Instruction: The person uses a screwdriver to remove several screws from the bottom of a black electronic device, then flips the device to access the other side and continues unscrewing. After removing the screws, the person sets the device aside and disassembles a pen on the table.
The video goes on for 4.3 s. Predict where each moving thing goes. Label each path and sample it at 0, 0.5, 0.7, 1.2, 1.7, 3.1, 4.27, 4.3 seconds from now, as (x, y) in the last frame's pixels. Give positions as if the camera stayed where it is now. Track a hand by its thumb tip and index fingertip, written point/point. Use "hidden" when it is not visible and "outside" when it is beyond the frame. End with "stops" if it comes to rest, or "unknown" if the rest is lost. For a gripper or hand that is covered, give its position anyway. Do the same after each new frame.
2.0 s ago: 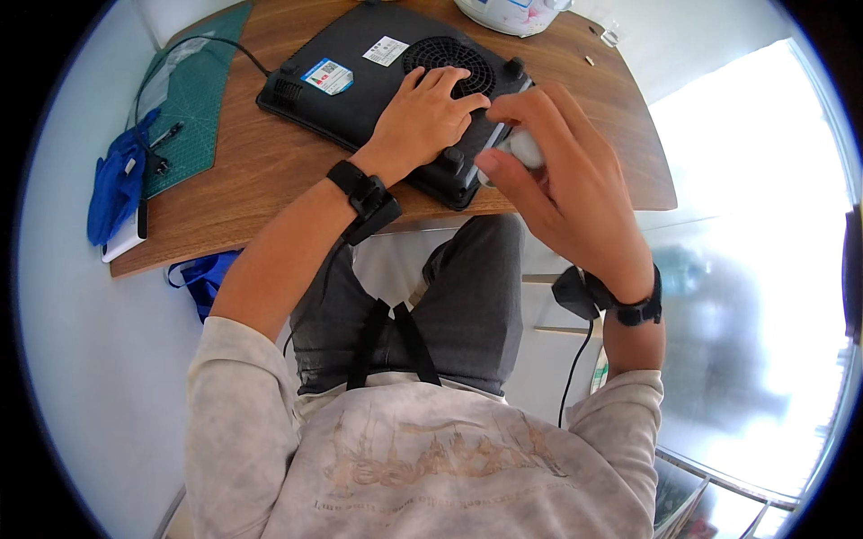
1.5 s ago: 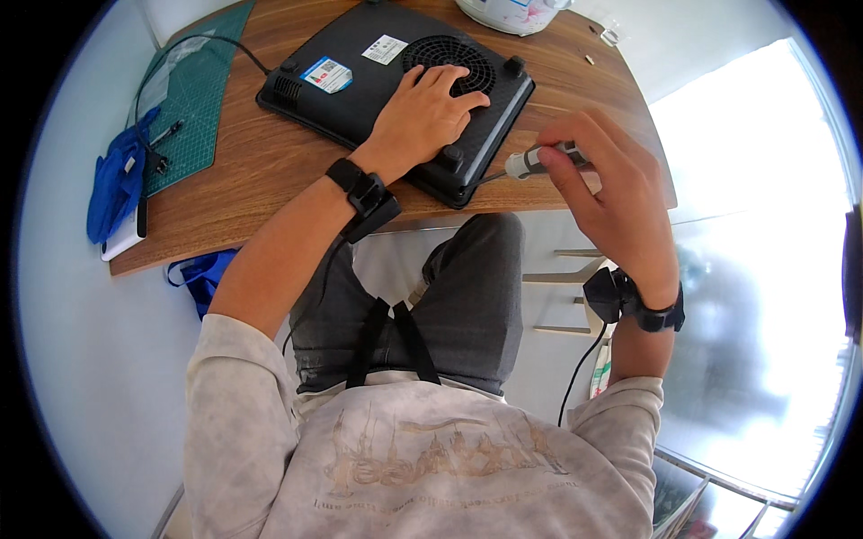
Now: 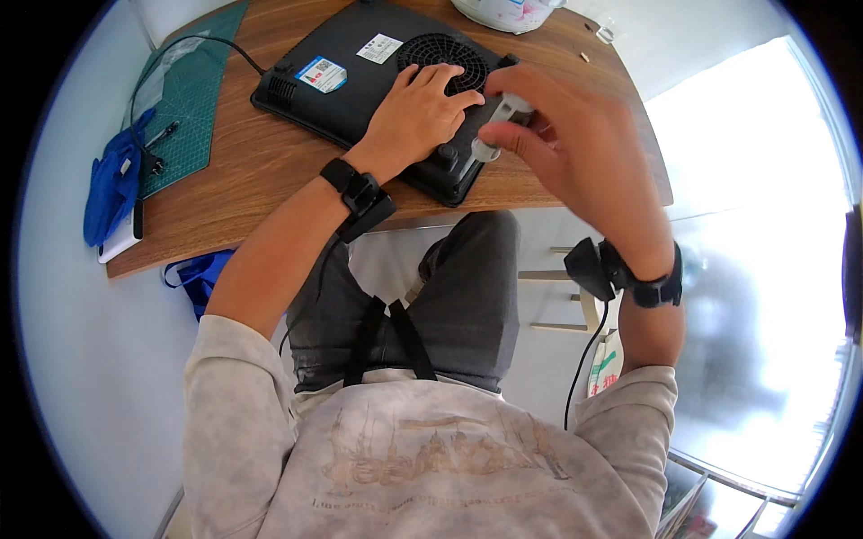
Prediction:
right hand: (488, 127)/(495, 87) (516, 101)/(529, 83) (539, 106)/(524, 70) (520, 105)/(536, 84) (495, 102)/(517, 98) (506, 133)/(504, 95) (516, 132)/(525, 96) (518, 129)/(528, 99)

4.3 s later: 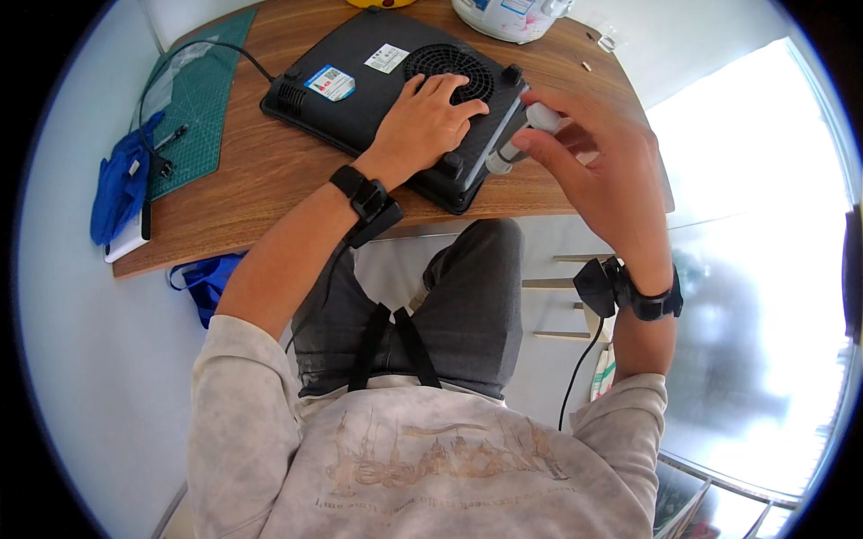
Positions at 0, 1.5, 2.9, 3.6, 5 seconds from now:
grey and white screwdriver: (511, 148) (509, 149) (522, 158) (525, 159) (523, 146)
right hand: (520, 139)/(531, 110) (502, 141)/(511, 84) (526, 160)/(528, 125) (533, 166)/(537, 133) (516, 139)/(537, 113)

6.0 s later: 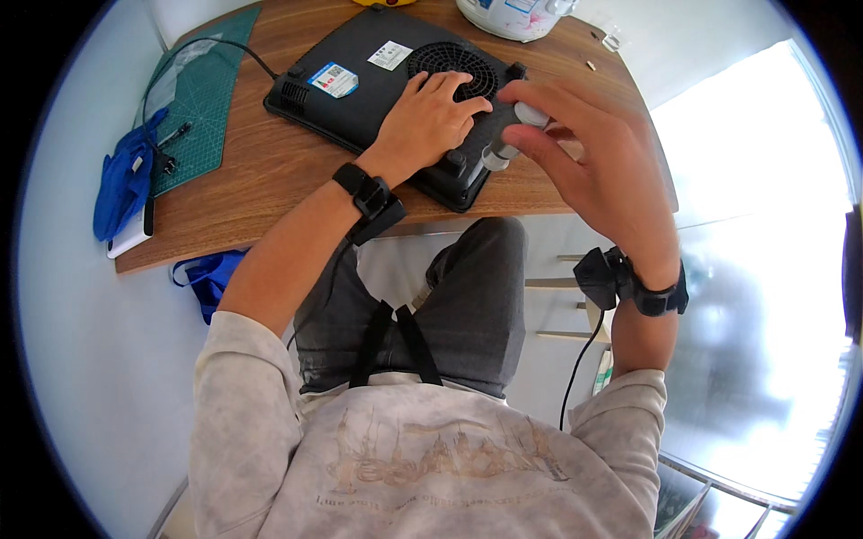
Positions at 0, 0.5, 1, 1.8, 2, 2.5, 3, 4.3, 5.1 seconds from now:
grey and white screwdriver: (506, 146) (503, 153) (505, 140) (532, 178) (530, 169) (607, 265) (538, 258) (510, 278) (589, 239)
left hand: (467, 115)/(482, 103) (467, 118)/(482, 102) (467, 114)/(483, 103) (464, 114)/(481, 102) (464, 114)/(480, 102) (462, 113)/(474, 107) (335, 60)/(340, 54) (291, 72)/(273, 73) (267, 169)/(276, 153)
right hand: (506, 141)/(510, 96) (497, 118)/(534, 111) (507, 143)/(515, 97) (503, 169)/(534, 130) (495, 162)/(518, 126) (620, 232)/(624, 231) (521, 250)/(513, 222) (420, 225)/(444, 195) (535, 149)/(540, 148)

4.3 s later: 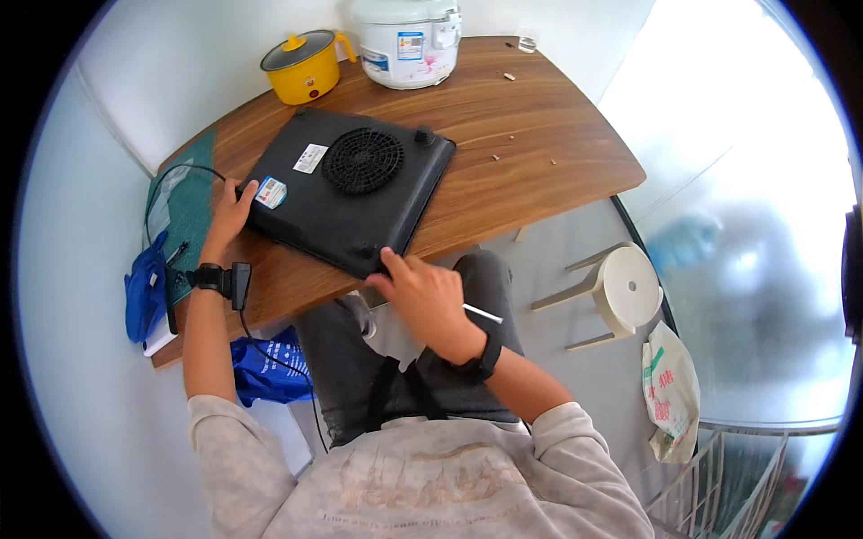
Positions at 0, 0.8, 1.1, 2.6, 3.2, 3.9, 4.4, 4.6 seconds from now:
black induction cooker: (343, 186) (346, 180) (343, 182) (333, 195) (332, 194) stops
grey and white screwdriver: (469, 307) (545, 246) (564, 229) hidden hidden (423, 317) (449, 305) (446, 304)
left hand: (255, 182)/(243, 184) (255, 266)/(258, 253) (261, 274)/(261, 268) (317, 315)/(317, 304) (238, 230)/(235, 215) (243, 232)/(241, 215) (264, 252)/(244, 227) (264, 252)/(247, 222)
right hand: (375, 283)/(389, 252) (467, 181)/(470, 178) (469, 164)/(469, 159) (424, 163)/(432, 146) (409, 206)/(419, 205) (385, 282)/(381, 291) (408, 269)/(403, 273) (405, 269)/(403, 273)

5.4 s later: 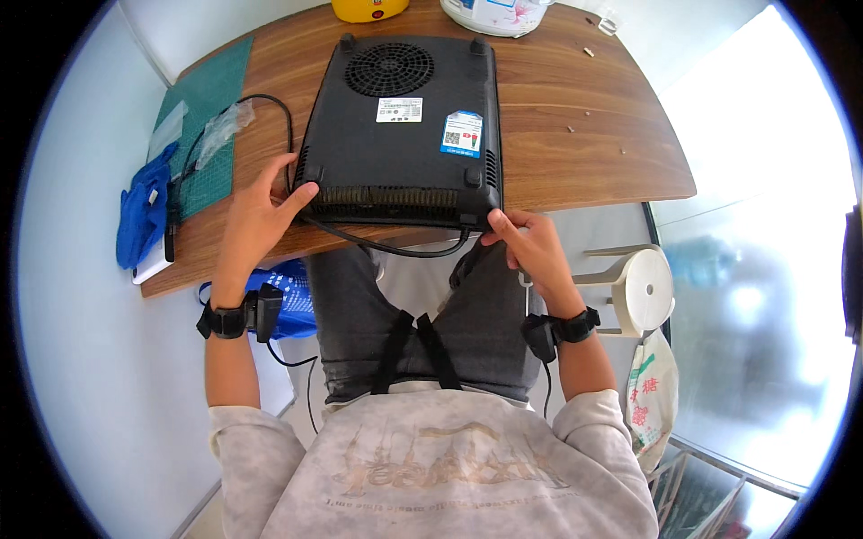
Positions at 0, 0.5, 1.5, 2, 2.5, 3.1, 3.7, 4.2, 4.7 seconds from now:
grey and white screwdriver: (525, 275) (522, 277) (521, 271) (525, 275) (531, 262) (528, 270) (547, 267) hidden hidden
left hand: (314, 188)/(293, 158) (341, 204)/(326, 173) (458, 271)/(450, 257) (364, 181)/(351, 160) (356, 139)/(306, 119) (350, 149)/(318, 117) (494, 163)/(490, 136) (480, 156)/(483, 146) (484, 142)/(486, 134)
right hand: (487, 213)/(486, 230) (486, 208)/(493, 238) (489, 206)/(484, 225) (494, 211)/(483, 228) (490, 187)/(485, 227) (486, 200)/(499, 242) (508, 201)/(501, 241) (572, 136)/(571, 135) (557, 138)/(555, 137)

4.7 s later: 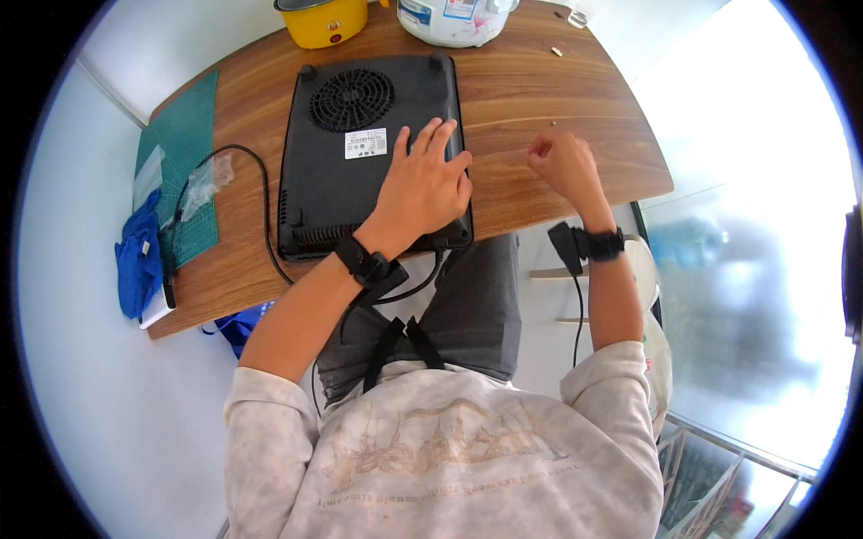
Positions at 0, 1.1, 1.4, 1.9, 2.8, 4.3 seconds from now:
grey and white screwdriver: hidden hidden hidden hidden (565, 265) (546, 218)
small metal screw: (531, 152) (463, 237) (465, 235) (467, 237) hidden hidden
right hand: (535, 154)/(533, 151) (472, 240)/(473, 234) (471, 239)/(477, 233) (479, 245)/(476, 233) (560, 269)/(557, 242) (558, 217)/(567, 200)

